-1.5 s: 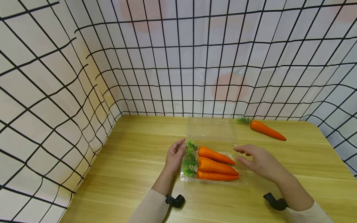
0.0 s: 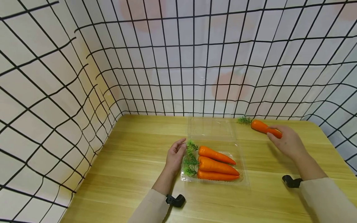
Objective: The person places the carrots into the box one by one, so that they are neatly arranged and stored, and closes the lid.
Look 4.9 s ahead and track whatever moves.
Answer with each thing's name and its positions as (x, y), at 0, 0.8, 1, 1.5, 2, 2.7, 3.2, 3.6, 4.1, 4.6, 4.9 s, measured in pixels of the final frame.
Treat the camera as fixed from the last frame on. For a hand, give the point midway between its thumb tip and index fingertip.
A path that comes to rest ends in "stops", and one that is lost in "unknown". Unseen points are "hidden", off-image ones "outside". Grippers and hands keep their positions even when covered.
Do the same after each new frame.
orange carrot with green leaves: (266, 129) (266, 129) (266, 129) (265, 129) (264, 130) (254, 127) (243, 130) (233, 138) (224, 148) (218, 154) (215, 154)
right hand: (269, 130) (277, 127) (275, 130) (274, 133) (272, 134) (262, 132) (252, 136) (244, 145) (235, 152) (230, 157) (227, 158)

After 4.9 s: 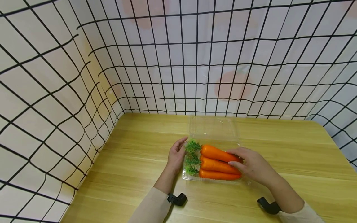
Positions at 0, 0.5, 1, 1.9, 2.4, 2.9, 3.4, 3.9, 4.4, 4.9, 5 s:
orange carrot with green leaves: (218, 154) (218, 154) (218, 155) (218, 155) (218, 155) (218, 155) (218, 155) (217, 154) (216, 148) (215, 144) (215, 144)
clear plastic box with hinged lid: (215, 154) (215, 154) (215, 154) (215, 154) (215, 154) (215, 154) (215, 154) (214, 150) (213, 144) stops
left hand: (189, 141) (189, 140) (189, 141) (187, 139) (189, 134) (190, 135) (190, 136) (189, 134) (188, 129) stops
right hand: (229, 157) (230, 157) (229, 159) (244, 144) (246, 140) (243, 141) (243, 140) (241, 139) (239, 134) (238, 130) (237, 130)

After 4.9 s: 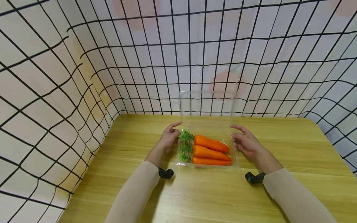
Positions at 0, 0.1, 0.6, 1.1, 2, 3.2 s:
clear plastic box with hinged lid: (208, 140) (207, 141) (208, 143) (208, 146) stops
left hand: (183, 126) (183, 126) (184, 128) (183, 128) (180, 133) (181, 156)
right hand: (233, 129) (232, 129) (233, 130) (234, 130) (241, 140) (238, 158)

